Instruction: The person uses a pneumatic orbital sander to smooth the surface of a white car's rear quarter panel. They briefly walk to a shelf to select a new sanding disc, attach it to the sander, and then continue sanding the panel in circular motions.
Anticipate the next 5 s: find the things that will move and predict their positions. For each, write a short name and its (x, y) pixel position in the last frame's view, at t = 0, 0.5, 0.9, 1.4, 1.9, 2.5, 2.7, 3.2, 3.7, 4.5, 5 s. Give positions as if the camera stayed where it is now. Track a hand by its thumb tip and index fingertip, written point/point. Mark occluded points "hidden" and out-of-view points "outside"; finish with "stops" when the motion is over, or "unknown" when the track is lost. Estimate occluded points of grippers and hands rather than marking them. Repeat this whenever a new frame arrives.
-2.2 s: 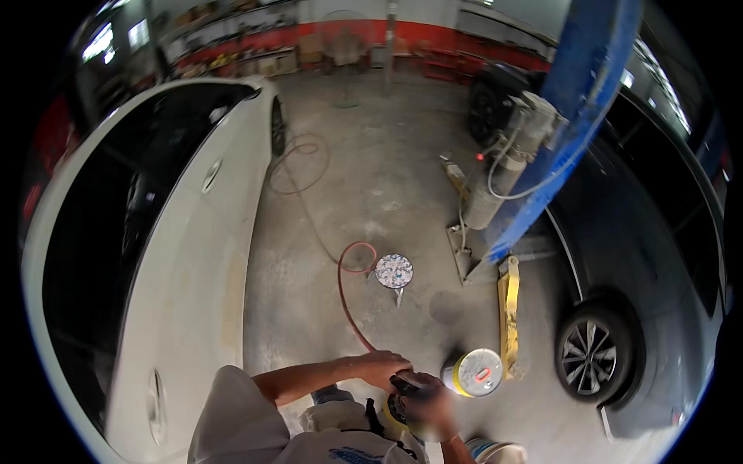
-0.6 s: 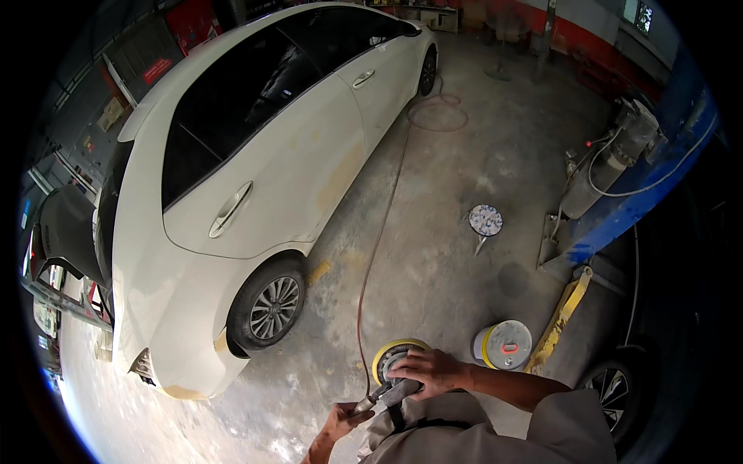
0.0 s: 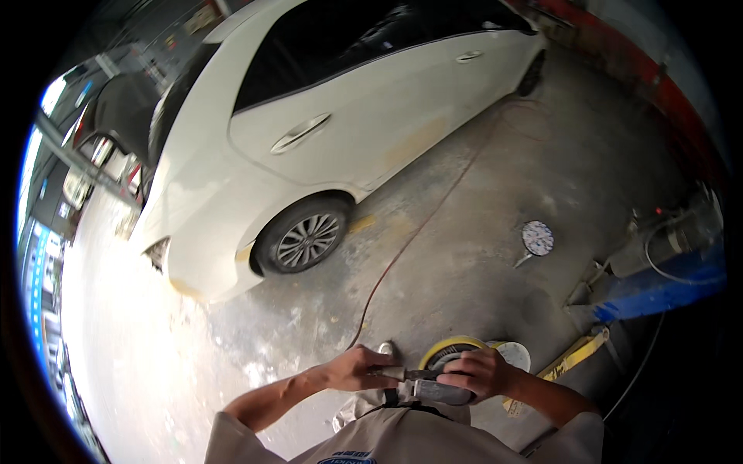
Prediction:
pneumatic orbital sander: (447, 374) (448, 390) (442, 386) (509, 389) (500, 388) (490, 390) (483, 381) (367, 372) (292, 384) (240, 375) (208, 383)
red air hose: (389, 267) (403, 277) (460, 275) (392, 292) (419, 256) (394, 312) (378, 346) (335, 413) (279, 405) (290, 346) (232, 360)
left hand: (389, 385)/(397, 370) (404, 390)/(410, 376) (395, 372)/(393, 371) (302, 358)/(299, 362) (295, 390)/(292, 397) (256, 393)/(268, 405) (251, 462)/outside outside outside (121, 412)/(125, 417) (101, 348)/(102, 352)
right hand: (447, 390)/(441, 377) (447, 407)/(448, 381) (439, 405)/(444, 375) (503, 389)/(520, 373) (499, 386)/(512, 387) (488, 390)/(507, 376) (480, 381)/(497, 368) (362, 371)/(374, 349) (287, 383)/(292, 365) (237, 371)/(247, 363) (204, 378)/(217, 375)

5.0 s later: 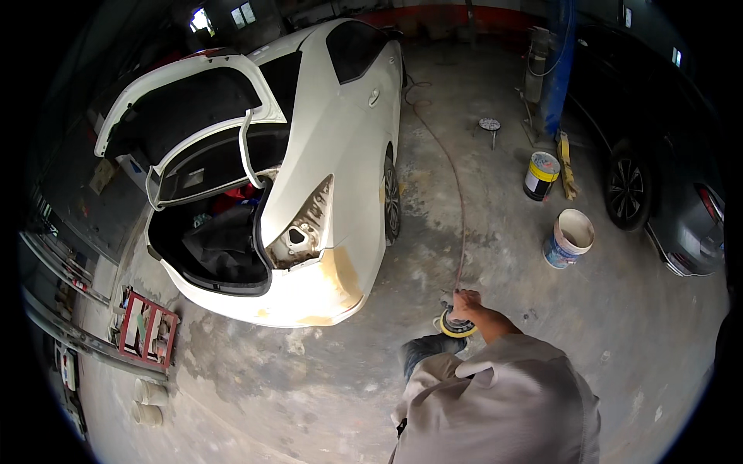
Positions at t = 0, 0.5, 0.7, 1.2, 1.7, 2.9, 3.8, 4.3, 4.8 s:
pneumatic orbital sander: (457, 321) (409, 338) (373, 350) (246, 406) (218, 385) (318, 428) (442, 308) (444, 270) (493, 199)
red air hose: (463, 232) (411, 283) (352, 391) (271, 451) (210, 448) (315, 351) (445, 367) (462, 331) (462, 184)
worn tan sanding disc: hidden hidden hidden hidden hidden hidden (442, 294) (457, 265) (491, 193)
right hand: (451, 318)/(458, 296) (401, 340)/(400, 318) (367, 353)/(361, 334) (250, 403)/(233, 397) (211, 385)/(196, 385) (306, 436)/(282, 406) (465, 301)/(464, 307) (467, 281)/(470, 286) (500, 189)/(501, 191)

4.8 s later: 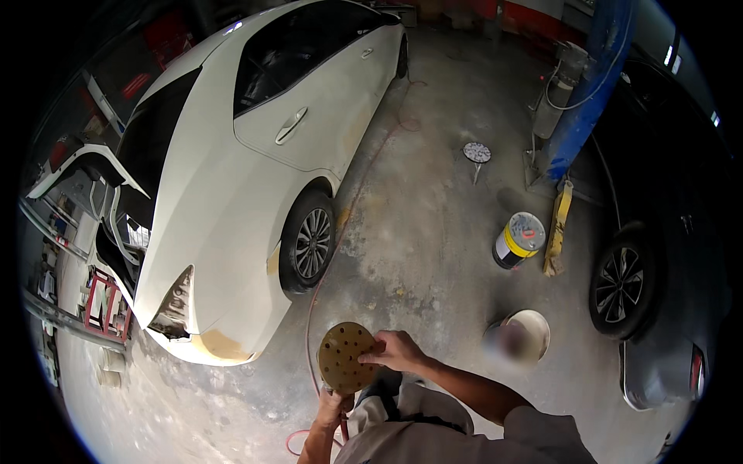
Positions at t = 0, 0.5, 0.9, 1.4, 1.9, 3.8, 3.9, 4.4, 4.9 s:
pneumatic orbital sander: (345, 369) (388, 228) (434, 148) (433, 102) (437, 66) (415, 22) (407, 20) (387, 25) (364, 25)
red air hose: (309, 336) (337, 227) (371, 173) (393, 140) (405, 60) (421, 27) (419, 26) (401, 21) (383, 24)
worn tan sanding disc: (348, 357) (390, 215) (432, 142) (437, 94) (438, 63) (416, 20) (409, 18) (389, 16) (376, 13)
left hand: (335, 390)/(349, 385) (369, 232)/(399, 247) (421, 149)/(436, 165) (436, 94)/(427, 119) (431, 59)/(435, 74) (420, 20)/(414, 27) (412, 18)/(407, 26) (392, 23)/(393, 25) (367, 24)/(369, 26)
right hand: (359, 361)/(375, 348) (403, 213)/(421, 217) (443, 135)/(451, 138) (441, 88)/(443, 87) (443, 60)/(447, 61) (416, 18)/(415, 16) (408, 16)/(407, 15) (390, 16)/(390, 16) (373, 10)/(373, 11)

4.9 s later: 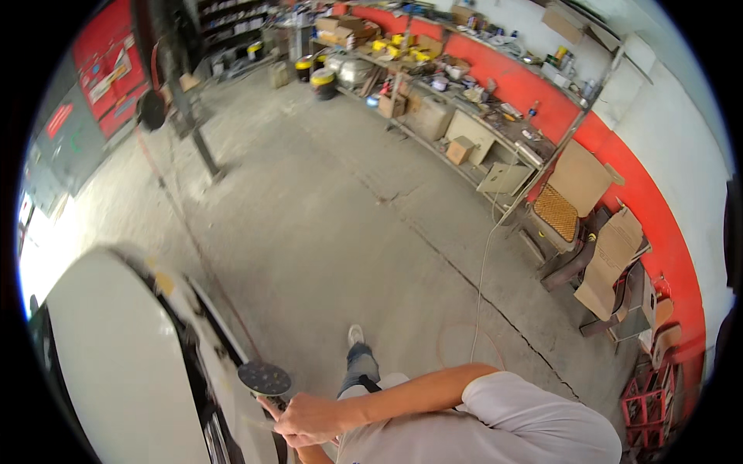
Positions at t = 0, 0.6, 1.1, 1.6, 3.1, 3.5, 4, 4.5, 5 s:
pneumatic orbital sander: (265, 382) (290, 214) (316, 159) (323, 94) (330, 73) stops
red air hose: (336, 442) (340, 255) (360, 181) (353, 108) (350, 70) (345, 70) (344, 70) (346, 71) hidden
worn tan sanding disc: (392, 347) (464, 155) (406, 91) (390, 77) (394, 53) (392, 57) (393, 57) (395, 55) (427, 58)
left hand: (265, 404)/(282, 400) (293, 219)/(306, 238) (324, 161)/(330, 172) (323, 96)/(333, 102) (326, 72)/(340, 73) (324, 70)/(336, 75) stops
right hand: (294, 434)/(300, 427) (472, 157)/(469, 161) (415, 90)/(414, 94) (398, 77)/(396, 78) (399, 55)/(398, 56) (397, 58)/(398, 60) (409, 57)/(410, 60) (400, 54)/(401, 56) (434, 59)/(435, 61)

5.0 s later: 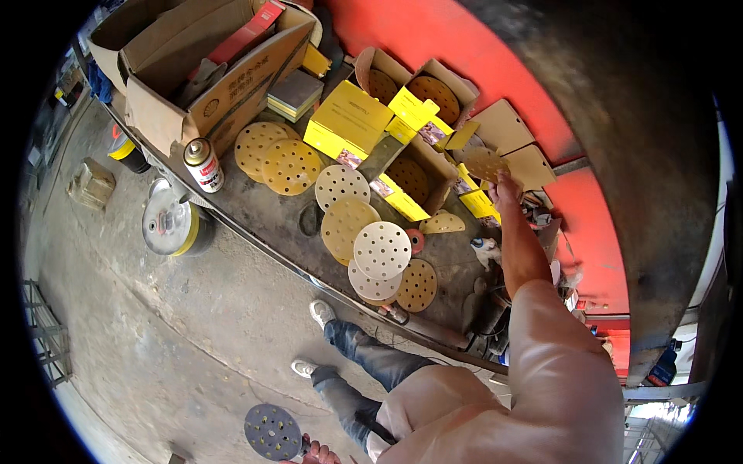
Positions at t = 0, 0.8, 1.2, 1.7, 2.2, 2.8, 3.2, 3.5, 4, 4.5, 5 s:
pneumatic orbital sander: (274, 433) (296, 432) (300, 430) (310, 437) outside (309, 457) (314, 439) (317, 441) (320, 445) (320, 438) (321, 454)
orange sanding disc with white back: (434, 97) (434, 97) (424, 87) (437, 94) (338, 302) (437, 96) stops
bright yellow sanding disc with white back: hidden hidden hidden hidden hidden hidden hidden hidden hidden (533, 163) (440, 218)
left hand: (279, 461)/(305, 434) (303, 461)/(324, 433) (309, 460)/(329, 432) outside/(338, 437) outside/(332, 462) outside/(337, 455) outside/(344, 444) outside/(349, 447) outside/(353, 450) outside/(352, 445) outside/(347, 453)
right hand: (498, 171)/(497, 171) (435, 109)/(437, 98) (446, 101)/(446, 91) (454, 99)/(458, 93) (351, 282)/(350, 269) (464, 106)/(454, 86) (511, 174)/(515, 175) (504, 189)/(506, 184) (496, 186)/(500, 184) (552, 168)/(552, 170) (404, 203)/(386, 223)

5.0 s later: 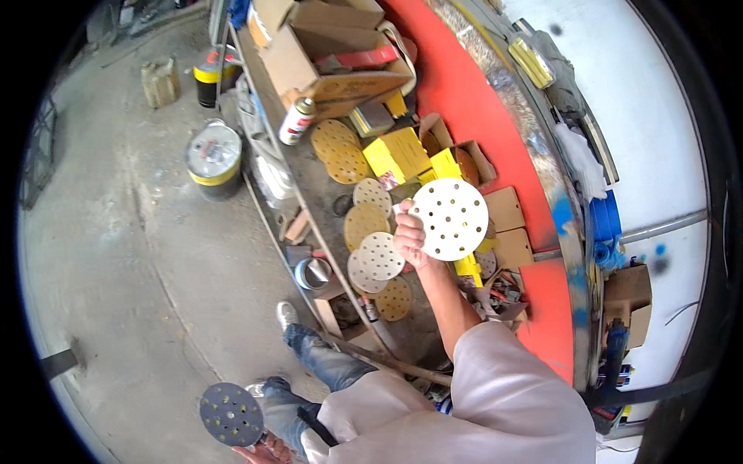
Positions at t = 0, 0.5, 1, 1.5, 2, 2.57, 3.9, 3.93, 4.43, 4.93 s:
pneumatic orbital sander: (232, 415) outside outside outside hidden hidden hidden hidden hidden hidden
bright yellow sanding disc with white back: (448, 219) (273, 328) outside hidden hidden hidden hidden hidden hidden hidden
left hand: (227, 447)/(259, 428) outside outside outside unknown
right hand: (428, 204)/(415, 206) (242, 318)/(215, 352) outside unknown

